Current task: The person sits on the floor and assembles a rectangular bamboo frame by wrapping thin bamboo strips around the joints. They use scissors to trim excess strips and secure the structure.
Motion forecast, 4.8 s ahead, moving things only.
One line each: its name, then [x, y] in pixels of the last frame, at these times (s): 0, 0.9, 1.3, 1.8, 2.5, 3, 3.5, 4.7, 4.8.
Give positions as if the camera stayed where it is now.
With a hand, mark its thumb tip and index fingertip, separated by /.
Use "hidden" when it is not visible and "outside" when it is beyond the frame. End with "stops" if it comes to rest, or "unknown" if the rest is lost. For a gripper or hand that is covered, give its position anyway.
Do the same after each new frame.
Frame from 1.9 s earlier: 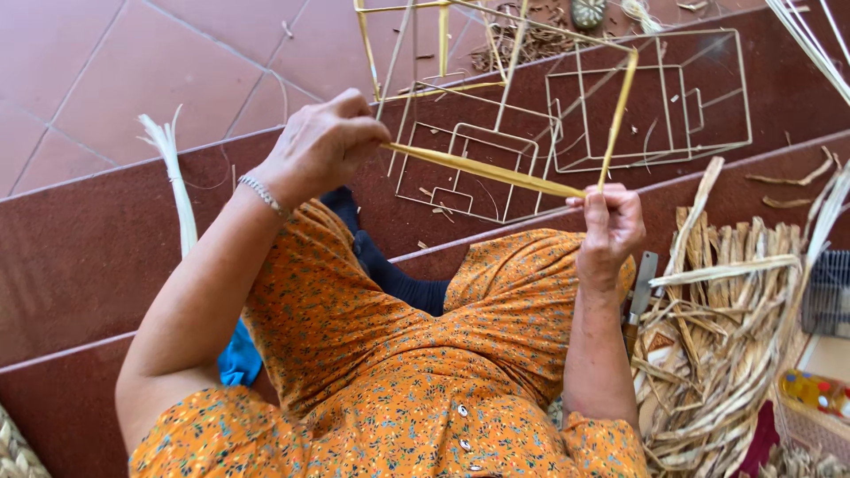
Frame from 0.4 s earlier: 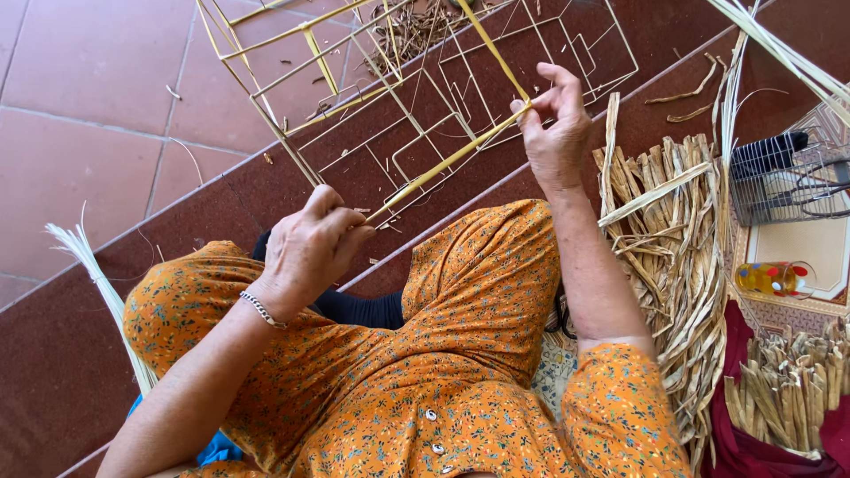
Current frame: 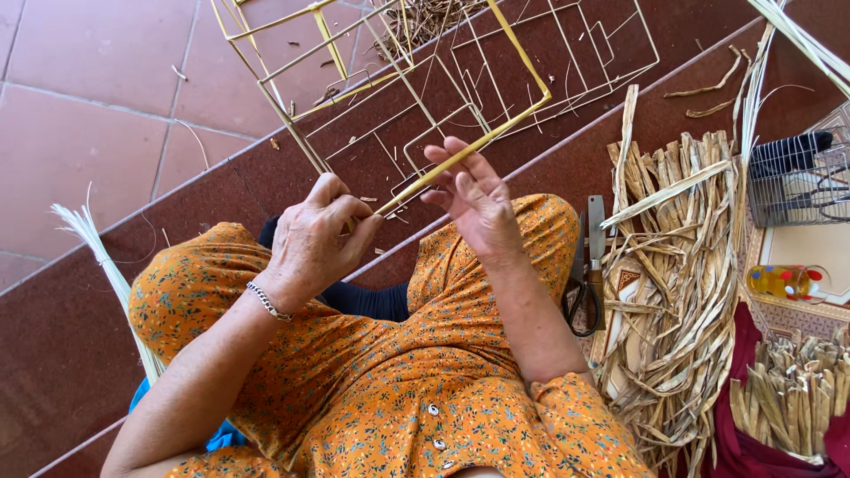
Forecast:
rectangular wire frame with yellow taped edges: [398, 100] [404, 91] [400, 94] [393, 107] [390, 108] [387, 113] [384, 120] [345, 109] [335, 116]
roll of yellow tape: hidden hidden hidden hidden [279, 244] [274, 250] [312, 250] [357, 158] [386, 134]
left hand: [378, 220]/[365, 219] [378, 224]/[363, 226] [382, 228]/[366, 231] [382, 225]/[364, 229] [377, 228]/[358, 233] [368, 224]/[350, 227] [333, 258]/[311, 219] [340, 196]/[347, 180] [359, 162]/[371, 152]
right hand: [464, 173]/[456, 150] [468, 153]/[454, 156] [480, 141]/[453, 149] [436, 176]/[421, 149] [420, 189]/[402, 186] [408, 189]/[389, 185] [399, 189]/[385, 173] [450, 69]/[449, 78] [475, 75]/[475, 82]

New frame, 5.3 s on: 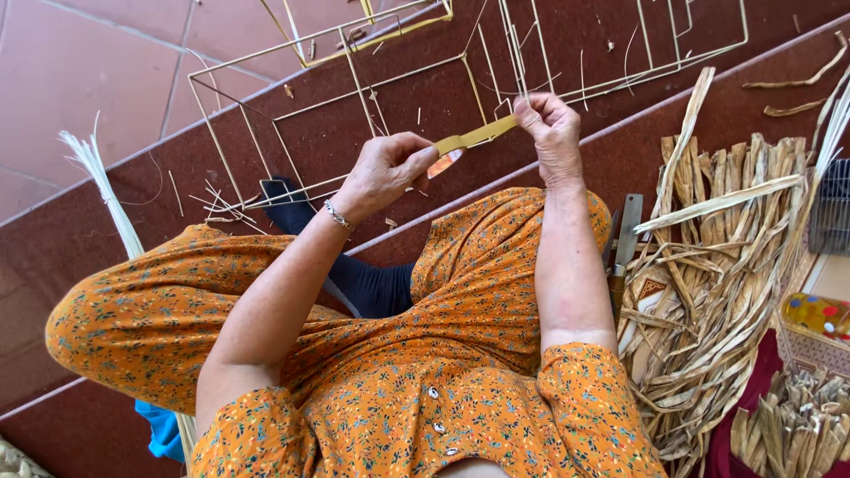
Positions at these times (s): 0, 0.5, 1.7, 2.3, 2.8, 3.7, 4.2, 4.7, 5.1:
rectangular wire frame with yellow taped edges: [365, 106] [377, 108] [359, 100] [370, 101] [384, 86] [390, 74] [399, 65] [395, 67] [404, 66]
roll of yellow tape: [442, 154] [319, 197] hidden hidden hidden hidden hidden [309, 195] [315, 208]
left hand: [432, 150]/[436, 156] [304, 187]/[306, 202] [248, 203]/[251, 195] [268, 201]/[259, 201] [304, 193]/[292, 202] [317, 182]/[308, 188] [318, 179]/[315, 173] [309, 182]/[307, 182] [321, 181]/[319, 181]
right hand: [518, 103]/[521, 95] [517, 109]/[532, 89] [475, 111]/[479, 102] [457, 120]/[463, 129] [518, 73]/[510, 69] [354, 167]/[357, 168] [325, 173]/[329, 165] [315, 180]/[322, 176] [315, 182]/[330, 178]

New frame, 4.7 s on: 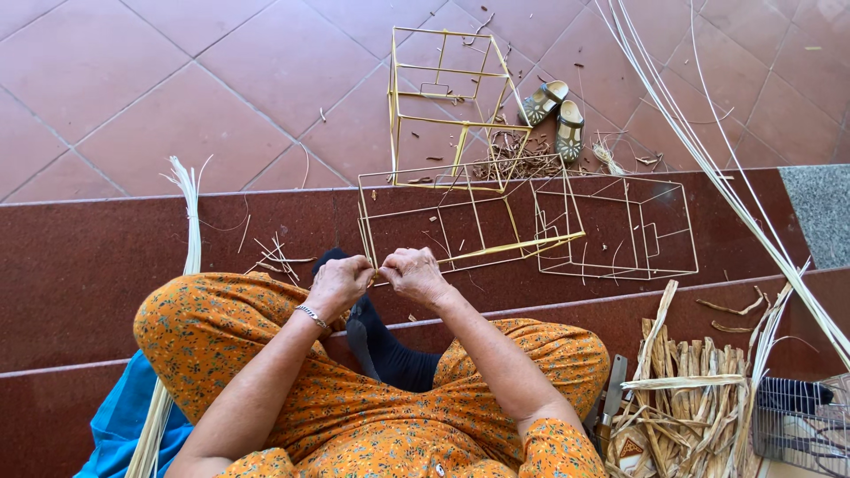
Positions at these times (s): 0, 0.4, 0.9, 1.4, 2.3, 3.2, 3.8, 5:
rectangular wire frame with yellow taped edges: [471, 216] [473, 218] [491, 209] [499, 195] [523, 206] [527, 212] [530, 214] [543, 218]
roll of yellow tape: [367, 280] [357, 292] [402, 244] [564, 257] [455, 247] [403, 228] [369, 216] hidden
left hand: [373, 270]/[368, 269] [373, 273]/[369, 273] [387, 241]/[387, 255] [540, 242]/[547, 248] [455, 226]/[445, 235] [423, 228]/[407, 214] [430, 236]/[429, 234] [463, 258]/[458, 250]
right hand: [379, 270]/[383, 270] [376, 272]/[387, 273] [428, 210]/[430, 220] [601, 243]/[590, 253] [601, 264]/[614, 261] [602, 264]/[616, 262] [542, 259]/[550, 259] [540, 264]/[535, 247]

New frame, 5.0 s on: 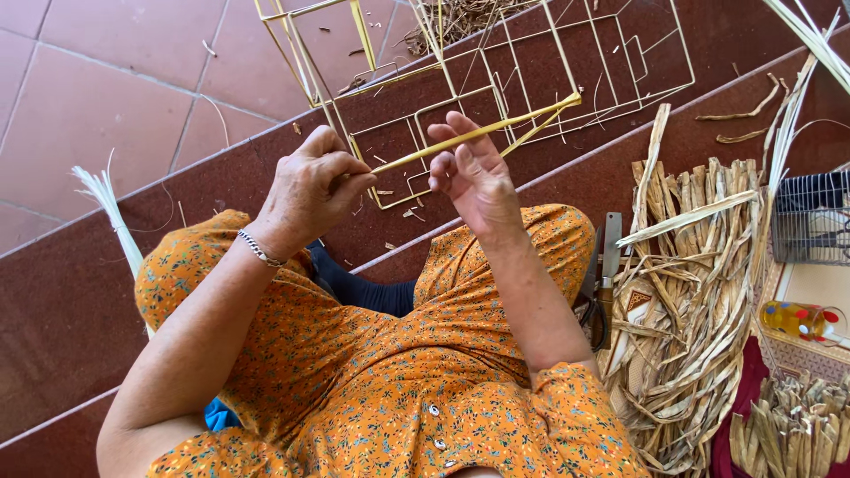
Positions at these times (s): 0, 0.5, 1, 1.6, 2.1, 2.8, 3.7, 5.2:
rectangular wire frame with yellow taped edges: [445, 93] [435, 112] [446, 121] [452, 109] [424, 108] [424, 101] [391, 133] [383, 139]
roll of yellow tape: hidden hidden hidden [265, 194] [303, 200] [347, 206] [501, 155] [254, 243]
left hand: [371, 180]/[363, 172] [369, 183]/[359, 181] [374, 191]/[357, 190] [368, 188]/[347, 189] [363, 192]/[346, 155] [355, 190]/[343, 193] [484, 160]/[490, 162] [277, 226]/[243, 234]
right hand: [462, 151]/[452, 133] [462, 139]/[444, 137] [400, 182]/[399, 175] [387, 187]/[390, 190] [389, 198]/[396, 195] [347, 177]/[365, 175] [541, 124]/[542, 136] [510, 141]/[520, 148]

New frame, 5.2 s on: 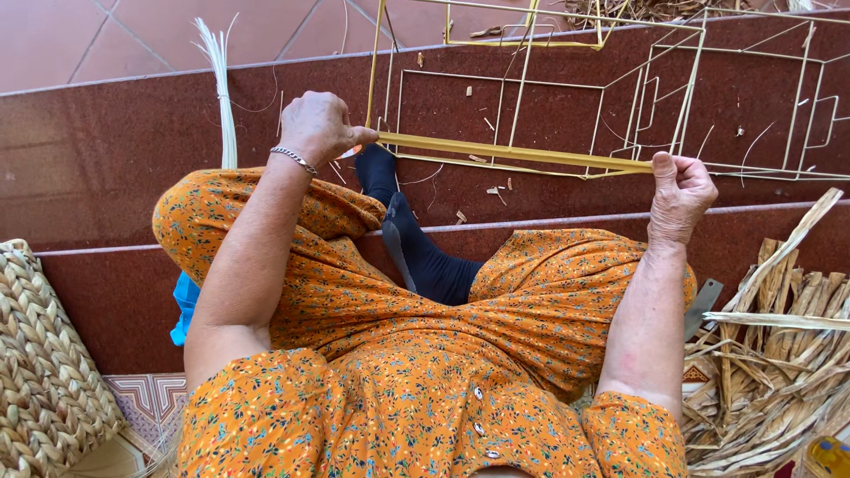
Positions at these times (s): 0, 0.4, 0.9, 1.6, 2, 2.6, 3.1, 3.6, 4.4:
rectangular wire frame with yellow taped edges: [525, 93] [534, 94] [571, 102] [575, 95] [576, 103] [578, 104] [574, 101] [585, 107] [569, 121]
roll of yellow tape: [348, 147] [361, 153] [383, 163] [389, 160] [388, 164] [386, 165] [382, 164] [387, 168] [430, 183]
large black-handled scissors: [656, 376] [656, 376] [656, 376] [656, 376] [656, 376] [656, 376] [656, 376] [656, 376] [676, 353]
left hand: [377, 140]/[341, 134] [385, 141]/[386, 138] [453, 176]/[447, 178] [451, 176]/[451, 177] [460, 178]/[450, 182] [455, 181]/[464, 176] [449, 180]/[452, 176] [459, 176]/[445, 173] [431, 170]/[432, 137]
right hand: [660, 153]/[663, 164] [677, 150]/[672, 159] [667, 144]/[680, 150] [742, 135]/[732, 132] [629, 148]/[624, 153] [560, 166]/[554, 154] [553, 159]/[533, 148] [504, 164]/[492, 149] [634, 370]/[655, 367]

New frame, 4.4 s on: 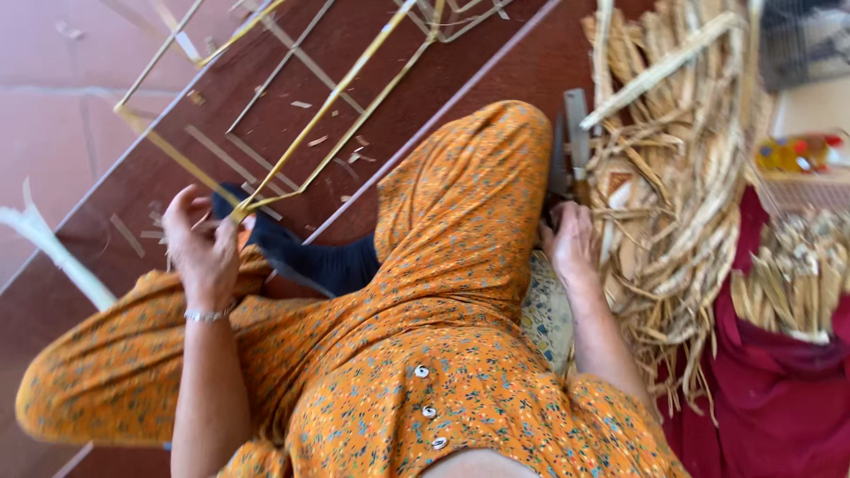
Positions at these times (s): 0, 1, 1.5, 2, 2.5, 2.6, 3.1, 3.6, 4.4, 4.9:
rectangular wire frame with yellow taped edges: [292, 86] [265, 84] [265, 84] [265, 84] [265, 84] [265, 84] [265, 84] [265, 84] [254, 101] [211, 100]
roll of yellow tape: [236, 228] [224, 228] [224, 229] [223, 230] [247, 265] [264, 261] [301, 199] [275, 216] [215, 224] [176, 203]
large black-handled scissors: [558, 193] [345, 277] [279, 274] [264, 263] [387, 220] [478, 180] [574, 216] [561, 187] stops
left hand: [226, 218]/[198, 192] [220, 233]/[216, 228] [223, 230]/[218, 228] [226, 230]/[222, 229] [245, 259]/[242, 258] [261, 256]/[258, 255] [304, 194]/[297, 194] [271, 194]/[272, 194] [208, 198]/[206, 200] [165, 178]/[163, 180]
right hand: [544, 229]/[556, 215] [387, 281]/[362, 262] [296, 275]/[305, 262] [276, 269]/[290, 254] [398, 240]/[403, 198] [470, 212]/[489, 173] [564, 237]/[597, 214] [536, 149]/[541, 142] [409, 23]/outside [307, 133]/[307, 63]

